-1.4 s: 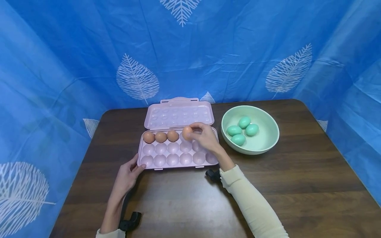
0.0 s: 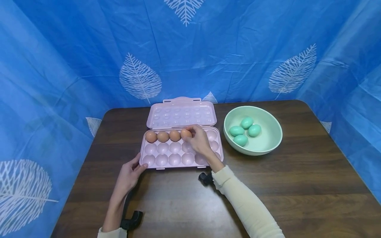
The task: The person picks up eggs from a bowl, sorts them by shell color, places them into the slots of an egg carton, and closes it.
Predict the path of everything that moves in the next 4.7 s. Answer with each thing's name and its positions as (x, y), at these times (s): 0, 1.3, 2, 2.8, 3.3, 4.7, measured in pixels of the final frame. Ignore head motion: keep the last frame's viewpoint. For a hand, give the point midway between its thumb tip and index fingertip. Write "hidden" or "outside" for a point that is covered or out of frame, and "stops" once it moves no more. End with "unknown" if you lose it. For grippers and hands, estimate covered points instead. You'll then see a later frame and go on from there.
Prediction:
right hand: (186, 134) (188, 132) (196, 133) (206, 130) (211, 128) (235, 129)

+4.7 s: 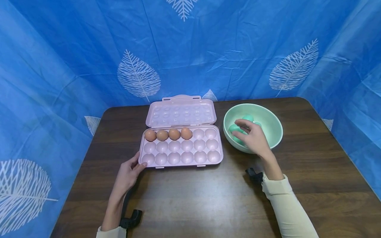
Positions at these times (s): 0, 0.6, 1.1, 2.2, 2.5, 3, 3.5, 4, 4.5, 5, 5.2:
green egg: (239, 138) (239, 138) (239, 138) (238, 136) (237, 136) (236, 134) (237, 131) (238, 128) (237, 127) (233, 126) (231, 126)
right hand: (235, 127) (238, 129) (237, 133) (236, 136) (235, 136) (235, 133) (237, 130) (240, 127) (238, 127) (234, 126) (233, 126)

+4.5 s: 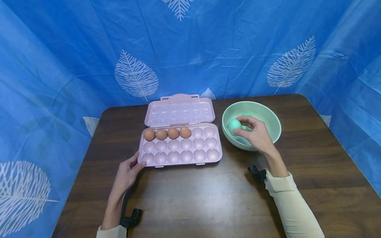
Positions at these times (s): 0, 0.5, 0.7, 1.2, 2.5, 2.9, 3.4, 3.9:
green egg: (235, 126) (231, 125) (229, 126) (221, 127) (200, 133) (194, 137) (184, 141) (173, 139)
right hand: (236, 125) (232, 125) (231, 125) (222, 125) (201, 132) (195, 137) (185, 142) (173, 139)

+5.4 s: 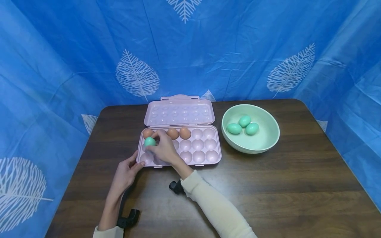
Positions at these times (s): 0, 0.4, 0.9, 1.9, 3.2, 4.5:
right hand: (149, 143) (147, 144) (146, 144) (146, 140) (159, 135) (187, 130)

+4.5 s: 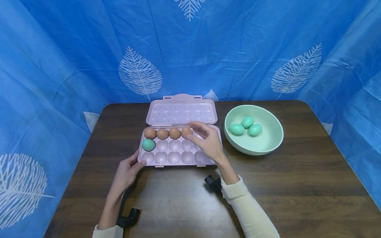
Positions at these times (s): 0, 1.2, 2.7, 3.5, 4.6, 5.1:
right hand: (190, 129) (207, 127) (228, 122) (231, 122) (231, 127) (231, 127)

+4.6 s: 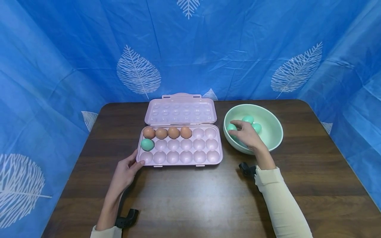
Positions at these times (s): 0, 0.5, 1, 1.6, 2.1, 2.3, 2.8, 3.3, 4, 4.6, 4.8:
green egg: (233, 129) (233, 129) (233, 128) (234, 123) (235, 122) (234, 122) (231, 122) (223, 124) (211, 128) (203, 129) (199, 130)
right hand: (231, 126) (231, 127) (232, 124) (234, 120) (234, 119) (235, 119) (231, 120) (224, 122) (212, 126) (202, 129) (197, 129)

